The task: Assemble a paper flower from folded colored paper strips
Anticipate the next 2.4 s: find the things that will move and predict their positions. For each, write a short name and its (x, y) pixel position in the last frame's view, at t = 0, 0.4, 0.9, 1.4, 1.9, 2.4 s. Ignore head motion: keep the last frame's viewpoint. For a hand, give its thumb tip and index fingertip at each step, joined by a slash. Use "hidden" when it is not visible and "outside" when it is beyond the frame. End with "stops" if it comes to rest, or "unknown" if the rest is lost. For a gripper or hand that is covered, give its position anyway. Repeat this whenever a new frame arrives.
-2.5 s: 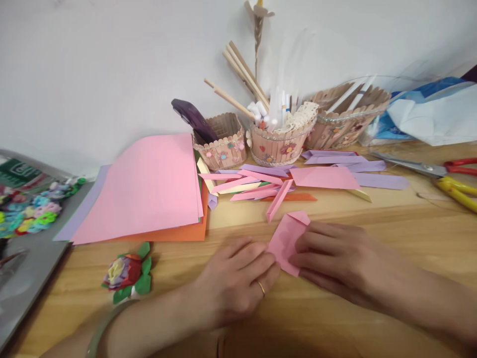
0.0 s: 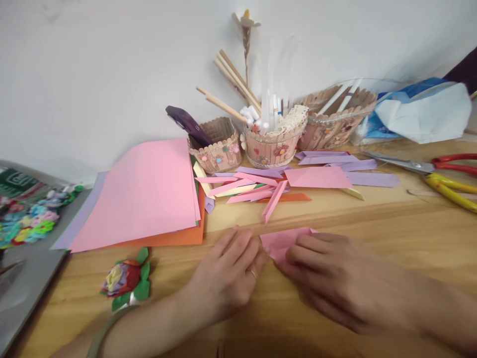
pink paper piece folded into a narrow strip: (287, 245) (291, 256) (295, 283) stops
left hand: (258, 265)/(267, 251) (263, 268)/(272, 260) (262, 276)/(278, 261) (263, 273)/(278, 257) (259, 273)/(279, 258) (259, 270)/(278, 257)

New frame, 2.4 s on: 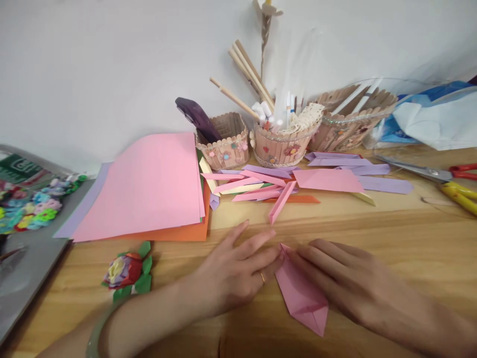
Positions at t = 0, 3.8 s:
pink paper piece folded into a narrow strip: (302, 289) (280, 246)
left hand: (263, 271)/(284, 259) (263, 257)/(267, 262)
right hand: (320, 269)/(299, 268) (308, 249)/(303, 256)

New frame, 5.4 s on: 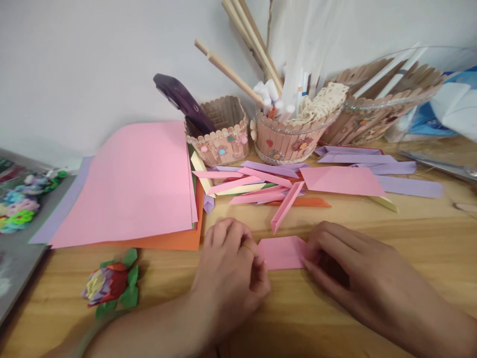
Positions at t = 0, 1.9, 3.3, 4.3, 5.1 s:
pink paper piece folded into a narrow strip: (282, 253) (276, 293) (277, 257) (275, 250) (274, 248)
left hand: (257, 259)/(256, 264) (259, 275)/(266, 252) (260, 268)/(258, 268) (256, 254)/(257, 258) (251, 249)/(252, 257)

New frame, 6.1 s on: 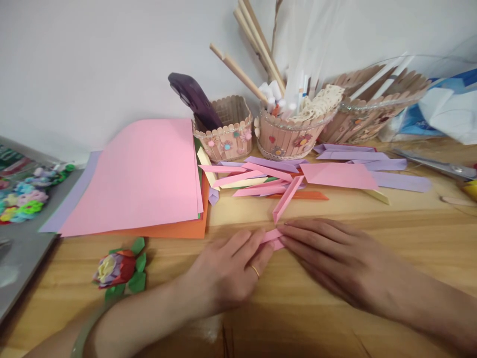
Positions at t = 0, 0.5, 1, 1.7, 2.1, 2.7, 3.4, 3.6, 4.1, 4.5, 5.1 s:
pink paper piece folded into a narrow strip: (273, 240) (274, 239) (277, 237) (279, 237) (281, 238) (278, 253) (272, 249) (271, 249) (277, 248) (281, 255) (287, 263)
left hand: (262, 256)/(278, 241) (258, 268)/(276, 249) (255, 265)/(274, 246) (255, 268)/(265, 250) (258, 261)/(266, 251) (266, 267)/(272, 262) (258, 247)/(257, 252) (256, 247)/(255, 253) (270, 250)/(262, 249) (283, 264)/(285, 260) (280, 271)/(284, 273)
right hand: (305, 260)/(279, 241) (307, 279)/(275, 244) (304, 277)/(274, 239) (320, 265)/(287, 238) (325, 259)/(293, 224) (310, 270)/(291, 261) (288, 243)/(289, 246) (288, 238)/(291, 244) (287, 245)/(288, 246) (293, 261)/(288, 261) (304, 270)/(318, 275)

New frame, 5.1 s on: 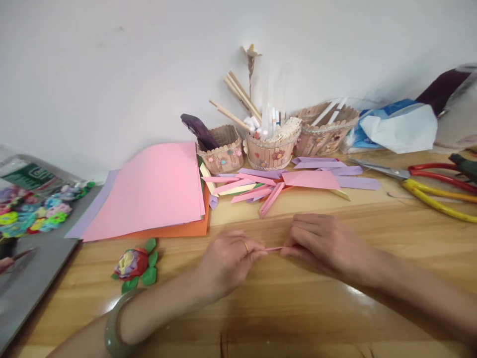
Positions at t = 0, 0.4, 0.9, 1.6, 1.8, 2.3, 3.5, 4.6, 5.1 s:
pink paper piece folded into a narrow strip: (273, 249) (274, 246) (271, 230) (255, 189) stops
pink paper rectangle: (310, 179) (310, 179) (310, 179) (311, 173) (289, 216) (287, 249) (290, 247) stops
left hand: (265, 252)/(270, 255) (260, 249)/(262, 254) (251, 235)/(250, 245) (236, 211)/(249, 194) (270, 247)/(283, 228) (272, 265)/(273, 270) (261, 247)/(266, 253) (274, 256)/(289, 249) (256, 278)/(266, 259)
right hand: (282, 248)/(295, 255) (296, 241)/(293, 251) (304, 225)/(295, 231) (333, 179)/(324, 179) (332, 229)/(309, 223) (324, 259)/(307, 258) (307, 231)/(303, 229) (330, 257)/(299, 250) (343, 250)/(316, 247)

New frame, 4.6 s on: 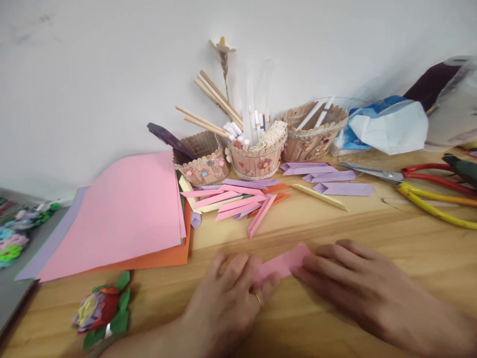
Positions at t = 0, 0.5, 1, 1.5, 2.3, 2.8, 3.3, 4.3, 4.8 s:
pink paper rectangle: (282, 266) (279, 268) (279, 269) (273, 267) (272, 256) (272, 252) (269, 248) stops
left hand: (264, 284)/(280, 273) (244, 313)/(255, 286) (245, 301)/(252, 286) (263, 294)/(273, 263) (260, 283)/(262, 279) (259, 290)/(259, 294) (256, 300)/(264, 289) (258, 296)/(262, 288) (261, 295)/(262, 288)
right hand: (325, 288)/(291, 276) (340, 275)/(309, 272) (309, 262)/(293, 242) (313, 294)/(301, 287) (282, 290)/(273, 290) (279, 274)/(280, 283) (277, 267)/(283, 279) (289, 284)/(271, 276) (292, 280)/(275, 279)

